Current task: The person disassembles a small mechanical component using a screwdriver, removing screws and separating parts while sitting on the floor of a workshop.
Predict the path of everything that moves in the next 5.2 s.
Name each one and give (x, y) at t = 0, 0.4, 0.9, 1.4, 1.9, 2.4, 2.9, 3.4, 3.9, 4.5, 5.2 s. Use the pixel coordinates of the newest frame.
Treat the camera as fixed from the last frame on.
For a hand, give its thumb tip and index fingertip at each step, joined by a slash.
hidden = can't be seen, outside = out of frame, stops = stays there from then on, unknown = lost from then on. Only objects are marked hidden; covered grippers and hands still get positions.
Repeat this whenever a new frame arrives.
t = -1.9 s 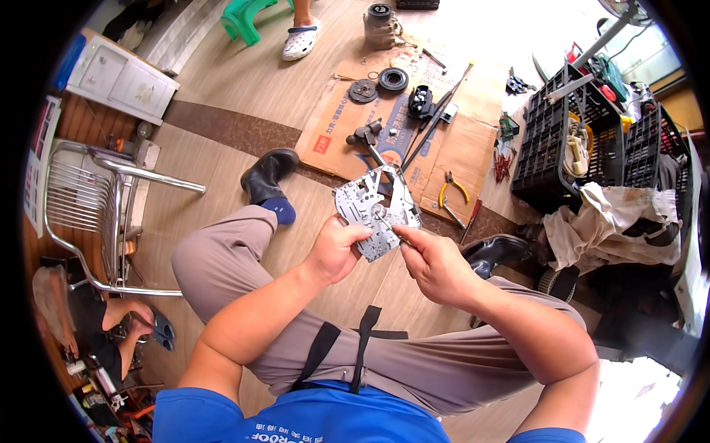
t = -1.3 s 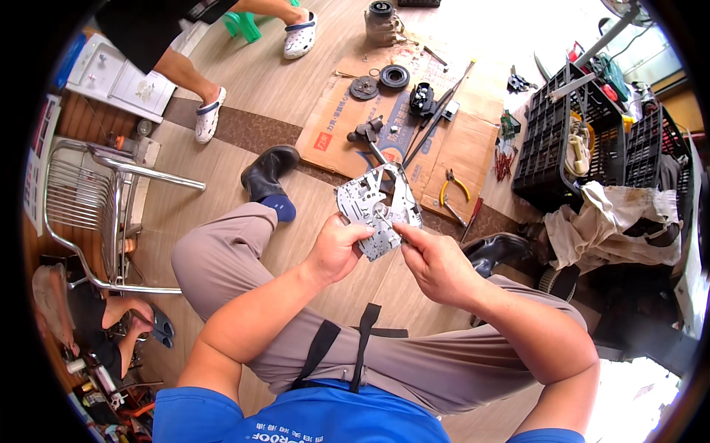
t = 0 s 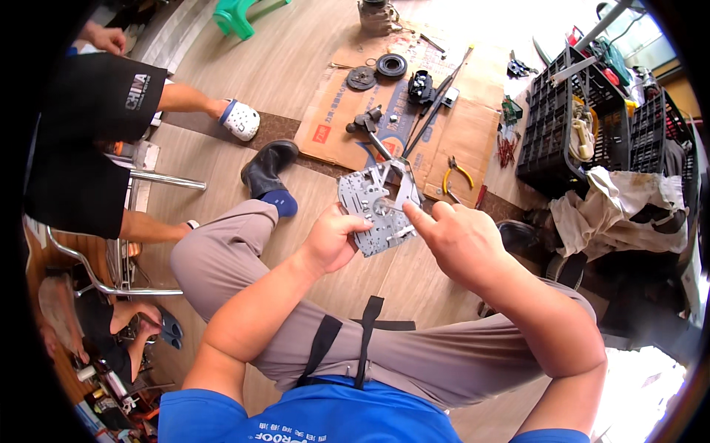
silver metal drive mechanism plate: (379, 207) (377, 200) (378, 202) (377, 203) (382, 211) (376, 200) (375, 198) (376, 202) (376, 204) (377, 206) (381, 226)
small screwdriver with dark handle: (408, 214) (406, 225) (401, 227) (400, 227) (397, 228) (415, 219) (403, 224) (400, 225) (400, 225) (399, 220) (393, 233)
right hand: (431, 230)/(411, 207) (411, 239)/(404, 224) (405, 240)/(399, 223) (405, 241)/(398, 221) (415, 257)/(401, 230) (428, 234)/(422, 216) (406, 237)/(401, 221) (403, 240)/(397, 220) (405, 242)/(398, 220) (425, 240)/(403, 220) (422, 250)/(398, 228)

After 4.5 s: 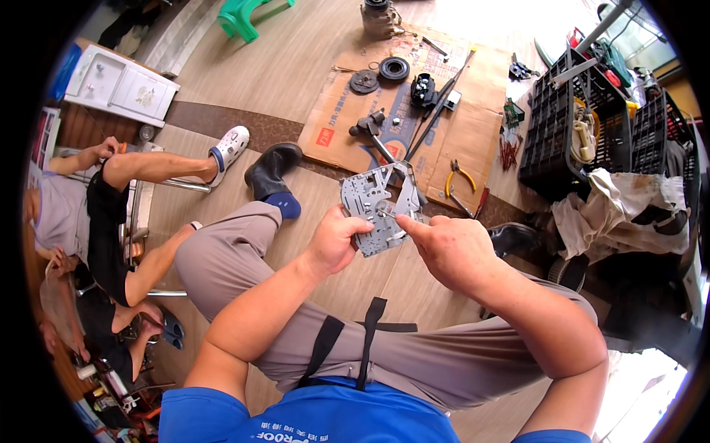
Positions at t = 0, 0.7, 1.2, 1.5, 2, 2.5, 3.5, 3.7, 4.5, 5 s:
silver metal drive mechanism plate: (379, 207) (383, 228) (382, 217) (377, 208) (372, 204) stops
small screwdriver with dark handle: (402, 221) (395, 234) (408, 217) (421, 214) (418, 222) (421, 216) (422, 218) (421, 217) (415, 220) (412, 221)
left hand: (367, 223)/(381, 200) (380, 235)/(385, 223) (370, 223)/(384, 205) (364, 218)/(378, 196) stops
right hand: (427, 241)/(405, 221) (424, 251)/(400, 230) (429, 233)/(415, 208) (434, 230)/(436, 226) (424, 235)/(418, 223) (426, 228)/(426, 216) (426, 227)/(431, 220) (426, 224)/(432, 220) (420, 219)/(412, 217) (418, 220)/(409, 220)

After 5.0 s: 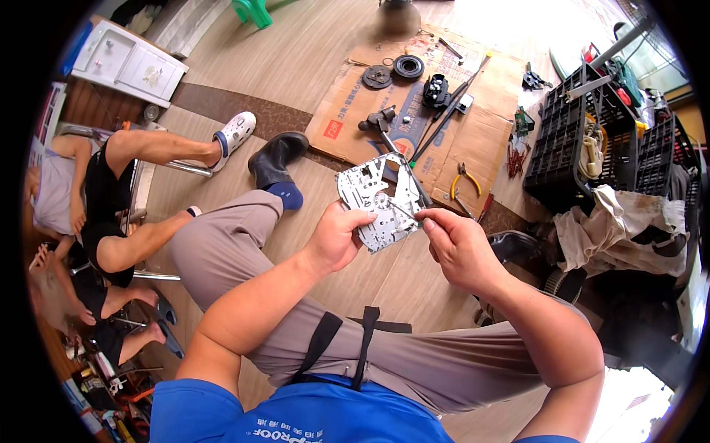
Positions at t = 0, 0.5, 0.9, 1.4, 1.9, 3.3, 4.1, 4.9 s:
silver metal drive mechanism plate: (379, 202) (379, 202) (379, 202) (378, 212) (384, 222) (378, 202) (378, 197) (376, 194)
small screwdriver with dark handle: (420, 221) (420, 223) (419, 223) (406, 226) (408, 229) (411, 227) (412, 232) (400, 219)
left hand: (372, 213)/(386, 192) (372, 213)/(386, 193) (371, 214)/(385, 194) (366, 223)/(382, 208) (367, 229)/(384, 219) (371, 213)/(385, 193) (377, 223)/(387, 200) (372, 228)/(381, 197)
right hand: (426, 221)/(417, 221) (427, 222)/(418, 220) (424, 227)/(416, 215) (423, 249)/(410, 226) (434, 243)/(415, 228) (415, 232)/(404, 223) (416, 228)/(399, 215) (406, 236)/(392, 210)

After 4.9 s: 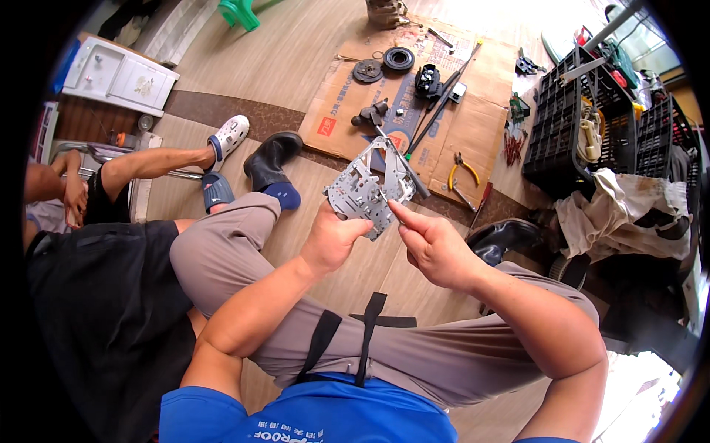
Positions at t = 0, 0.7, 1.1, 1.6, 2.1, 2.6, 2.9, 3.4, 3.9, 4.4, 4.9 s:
silver metal drive mechanism plate: (371, 189) (372, 198) (372, 188) (371, 183) (369, 185) (370, 186) (370, 188) (369, 206) (375, 221) (369, 189) (369, 191)
small screwdriver with dark handle: (396, 214) (396, 211) (394, 201) (402, 209) (401, 212) (396, 206) (397, 207) (393, 217) (394, 230) (413, 208) (407, 214)
left hand: (368, 224)/(375, 192) (365, 231)/(376, 197) (363, 220)/(370, 180) (365, 213)/(370, 173) (367, 214)/(372, 177) (366, 215)/(372, 178) (363, 216)/(372, 179) (357, 232)/(372, 198) (358, 243)/(376, 215) (359, 213)/(373, 180) (362, 213)/(375, 182)
right hand: (402, 230)/(387, 205) (425, 242)/(400, 211) (424, 234)/(397, 201) (406, 218)/(391, 196) (405, 219)/(390, 195) (408, 230)/(397, 203) (407, 228)/(395, 203) (412, 242)/(396, 217) (434, 251)/(398, 226) (416, 220)/(406, 203) (411, 221)/(400, 215)

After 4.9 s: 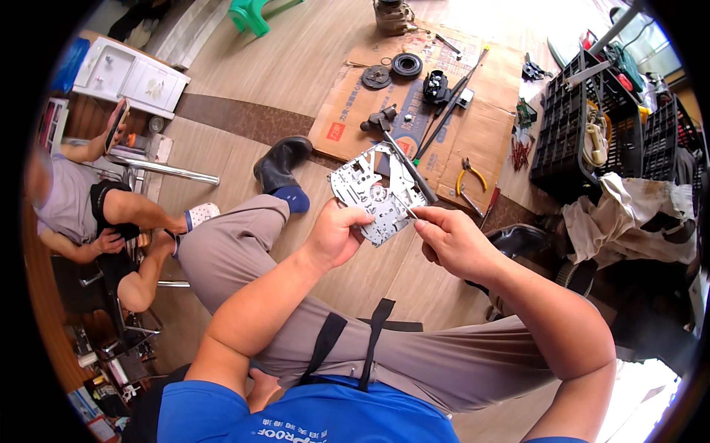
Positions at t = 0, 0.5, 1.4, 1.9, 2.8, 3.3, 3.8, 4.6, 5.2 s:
silver metal drive mechanism plate: (376, 194) (377, 195) (380, 196) (380, 198) (381, 220) (386, 215) (394, 212) (390, 214) (380, 207)
small screwdriver with dark handle: (414, 217) (412, 219) (409, 216) (406, 215) (402, 231) (412, 219) (460, 186) (442, 193) (436, 203)
left hand: (369, 216)/(382, 185) (370, 217)/(383, 185) (370, 218)/(384, 187) (370, 219)/(382, 188) (369, 242)/(385, 209) (372, 231)/(392, 204) (375, 232)/(397, 196) (346, 196)/(393, 190) (355, 200)/(392, 187)
right hand: (417, 223)/(407, 218) (415, 225)/(406, 221) (415, 232)/(405, 208) (417, 234)/(405, 213) (431, 258)/(405, 228) (443, 236)/(423, 217) (443, 200)/(451, 197) (427, 198)/(428, 208) (417, 204)/(418, 213)

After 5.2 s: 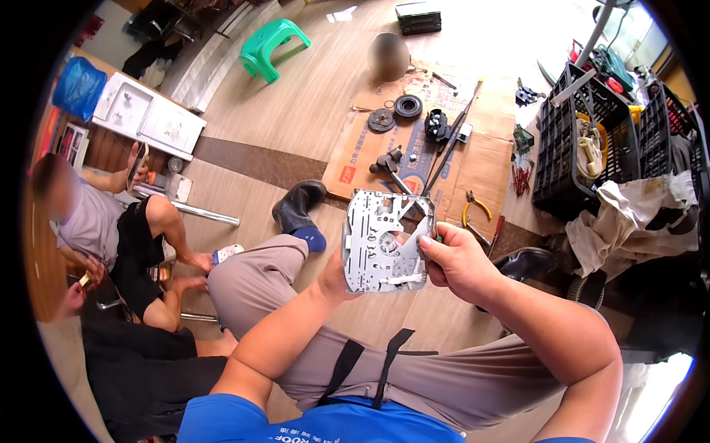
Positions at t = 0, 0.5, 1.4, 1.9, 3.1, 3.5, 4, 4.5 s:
silver metal drive mechanism plate: (387, 241) (387, 237) (382, 226) (415, 234) (392, 243) (387, 240) stops
small screwdriver with dark handle: (436, 235) hidden hidden (452, 228) (453, 227) (434, 239) (430, 254) (427, 256)
left hand: (365, 237)/(397, 223) (364, 227)/(399, 224) (373, 224)/(387, 222) (373, 226)/(384, 230) (380, 238)/(394, 230) (376, 235)/(388, 229) (376, 240)/(387, 234) (378, 243)/(390, 235)
right hand: (420, 237)/(421, 245) (416, 237)/(415, 241) (407, 272)/(410, 241) (438, 230)/(442, 234) (438, 233)/(437, 234) (433, 243)/(431, 239) (429, 258)/(425, 254) (430, 261)/(422, 251)

